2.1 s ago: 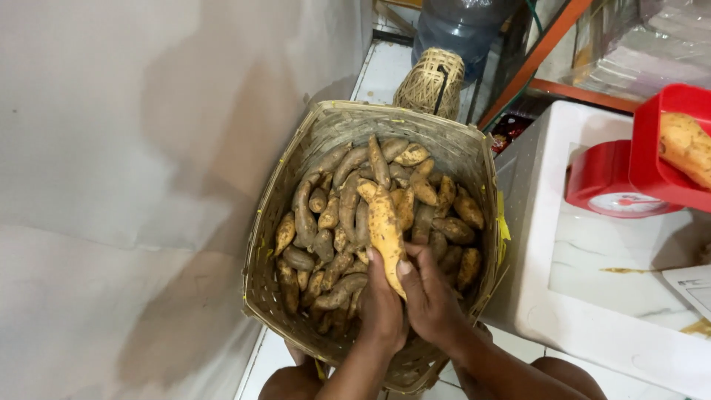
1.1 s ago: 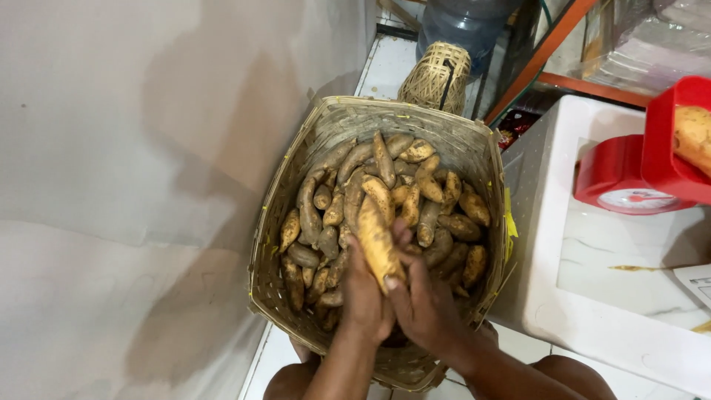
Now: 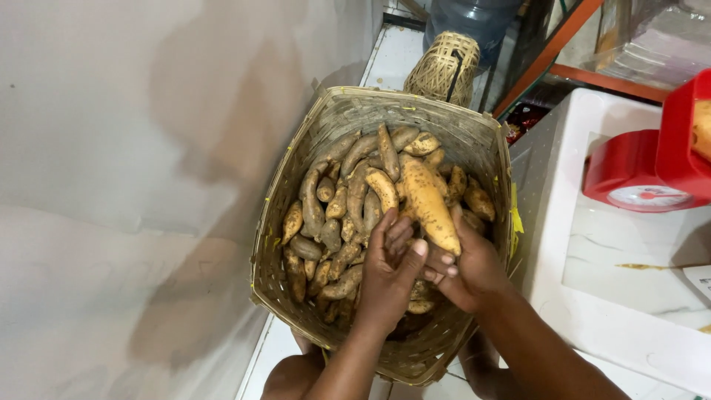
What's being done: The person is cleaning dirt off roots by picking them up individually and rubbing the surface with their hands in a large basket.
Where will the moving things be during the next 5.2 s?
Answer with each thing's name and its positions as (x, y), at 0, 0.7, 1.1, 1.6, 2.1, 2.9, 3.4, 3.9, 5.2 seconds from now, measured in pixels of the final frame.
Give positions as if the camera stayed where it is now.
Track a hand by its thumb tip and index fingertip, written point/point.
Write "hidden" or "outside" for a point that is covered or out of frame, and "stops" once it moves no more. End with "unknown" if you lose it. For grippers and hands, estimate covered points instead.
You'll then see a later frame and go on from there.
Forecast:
long yellow-orange sweet potato: (429, 206) (400, 219) (386, 238) (394, 233) (408, 216) (423, 239) (414, 236) (408, 232) (442, 253)
left hand: (421, 244)/(395, 208) (395, 249)/(406, 230) (362, 234)/(394, 217) (377, 233)/(394, 210) (395, 238)/(398, 215) (389, 233)/(420, 216) (401, 232)/(411, 223) (393, 230)/(395, 222) (445, 270)/(432, 249)
right hand: (455, 210)/(417, 226) (413, 247)/(404, 242) (397, 270)/(395, 256) (405, 265)/(398, 255) (415, 249)/(417, 233) (457, 226)/(453, 203) (424, 241)/(429, 197) (450, 214)/(439, 217) (474, 195)/(438, 224)

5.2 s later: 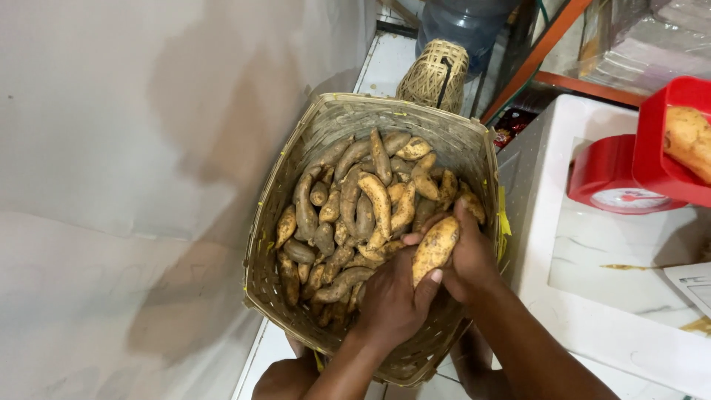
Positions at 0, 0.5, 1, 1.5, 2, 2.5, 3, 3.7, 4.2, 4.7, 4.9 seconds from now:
long yellow-orange sweet potato: (431, 256) (429, 251) (416, 246) (417, 250) (415, 255) (424, 264) (428, 263) (421, 251) stops
left hand: (433, 272)/(421, 252) (428, 271)/(417, 248) (405, 249)/(419, 251) (400, 246)/(399, 239) (396, 247)/(420, 243) (403, 257)/(442, 271) (422, 259)/(428, 235) (405, 252)/(416, 245) (414, 260)/(410, 242) (413, 254)/(417, 236) (420, 262)/(412, 251)
right hand: (461, 199)/(427, 227) (467, 201)/(427, 218) (445, 213)/(426, 213) (433, 224)/(438, 200) (432, 231)/(435, 202) (437, 218)/(412, 224) (429, 219)/(412, 237) (425, 223)/(418, 220) (413, 241)/(407, 227) (415, 238)/(405, 223) (419, 244)/(402, 225)

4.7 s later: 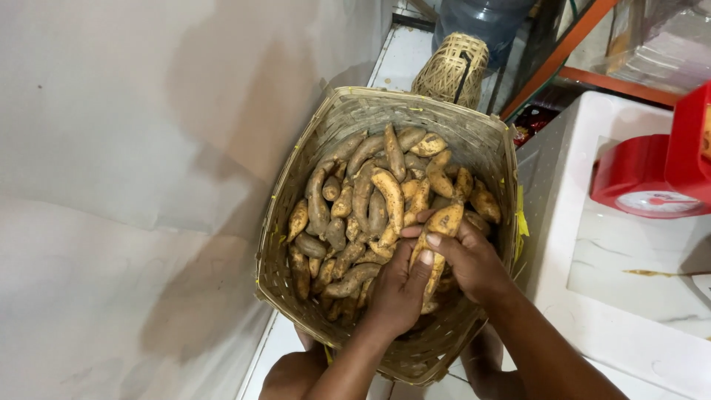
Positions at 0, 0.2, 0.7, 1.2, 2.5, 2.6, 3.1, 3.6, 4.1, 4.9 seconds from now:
long yellow-orange sweet potato: (434, 248) (431, 247) (442, 250) (427, 243) (423, 258) stops
left hand: (427, 253)/(431, 234) (434, 261)/(425, 249) (442, 272)/(426, 239) (426, 253)/(428, 238) (405, 246)/(444, 262) (404, 246)/(445, 259) (402, 242)/(439, 246) (409, 243)/(440, 254) (411, 243)/(434, 242) (410, 241)/(437, 250)
right hand: (429, 236)/(419, 220) (434, 243)/(417, 222) (481, 195)/(444, 220) (465, 207)/(457, 199) (464, 209)/(463, 214) (473, 202)/(459, 220) (447, 229)/(432, 213) (428, 249)/(418, 220) (437, 233)/(428, 224) (463, 210)/(450, 204)

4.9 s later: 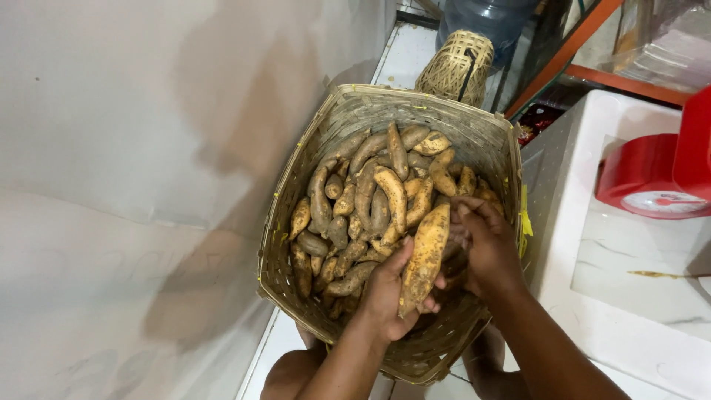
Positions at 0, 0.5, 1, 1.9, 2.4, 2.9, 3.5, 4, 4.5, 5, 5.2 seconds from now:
long yellow-orange sweet potato: (424, 258) (423, 256) (422, 261) (432, 277) (433, 274) (435, 276) (444, 276) (394, 237) (397, 239) (396, 238) (395, 257)
left hand: (410, 239)/(438, 249) (409, 239)/(435, 249) (405, 238)/(437, 244) (419, 246)/(448, 262) (418, 246)/(443, 262) (420, 249)/(446, 264) (427, 252)/(452, 250) (383, 237)/(364, 220) (423, 261)/(388, 227) (427, 254)/(401, 225) (393, 228)/(396, 233)
right hand: (464, 209)/(451, 203) (456, 211)/(448, 204) (433, 232)/(439, 200) (432, 240)/(418, 250) (432, 235)/(418, 243) (434, 239)/(420, 243) (463, 215)/(428, 239) (438, 237)/(424, 238) (414, 294)/(402, 284) (414, 296)/(406, 283) (397, 314)/(395, 306)

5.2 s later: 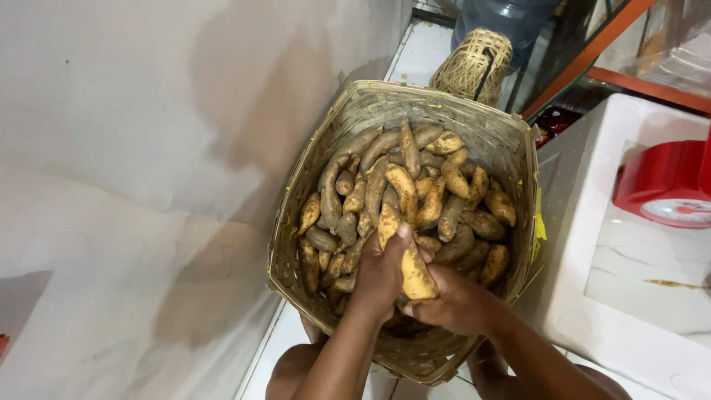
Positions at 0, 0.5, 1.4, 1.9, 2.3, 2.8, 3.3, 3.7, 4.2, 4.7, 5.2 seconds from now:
left hand: (406, 225)/(407, 231) (406, 230)/(417, 240) (413, 234)/(430, 231) (385, 223)/(418, 244) (433, 246)/(418, 235) (418, 239)/(369, 230) (391, 228)/(400, 232) (407, 229)/(409, 228) (391, 222)/(406, 226) (393, 221)/(416, 236) (424, 240)/(419, 245)
right hand: (406, 311)/(404, 303) (413, 316)/(403, 297) (422, 314)/(409, 294) (410, 326)/(410, 306) (406, 297)/(403, 281) (408, 306)/(404, 291) (401, 297)/(406, 267) (408, 312)/(409, 301) (398, 301)/(406, 286) (394, 322)/(396, 299) (401, 323)/(387, 274)

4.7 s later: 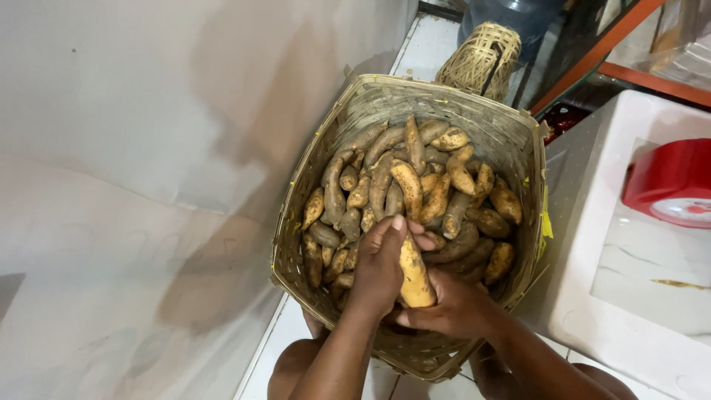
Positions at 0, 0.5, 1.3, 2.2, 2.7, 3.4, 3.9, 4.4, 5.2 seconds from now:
long yellow-orange sweet potato: (410, 266) (414, 265) (420, 249) (418, 252) (421, 237) (421, 241) (421, 233) (417, 233) (425, 233)
left hand: (399, 218)/(422, 232) (430, 237)/(424, 242) (424, 231)/(415, 215) (405, 219)/(402, 245) (453, 260)/(391, 209) (424, 227)/(421, 224) (453, 263)/(390, 213) (448, 248)/(387, 214) (436, 230)/(422, 211)
right hand: (399, 319)/(400, 296) (406, 320)/(391, 271) (409, 304)/(401, 258) (403, 300)/(399, 257) (414, 287)/(425, 278) (404, 290)/(403, 248) (418, 286)/(425, 278) (427, 277)/(438, 275) (416, 280)/(431, 252)

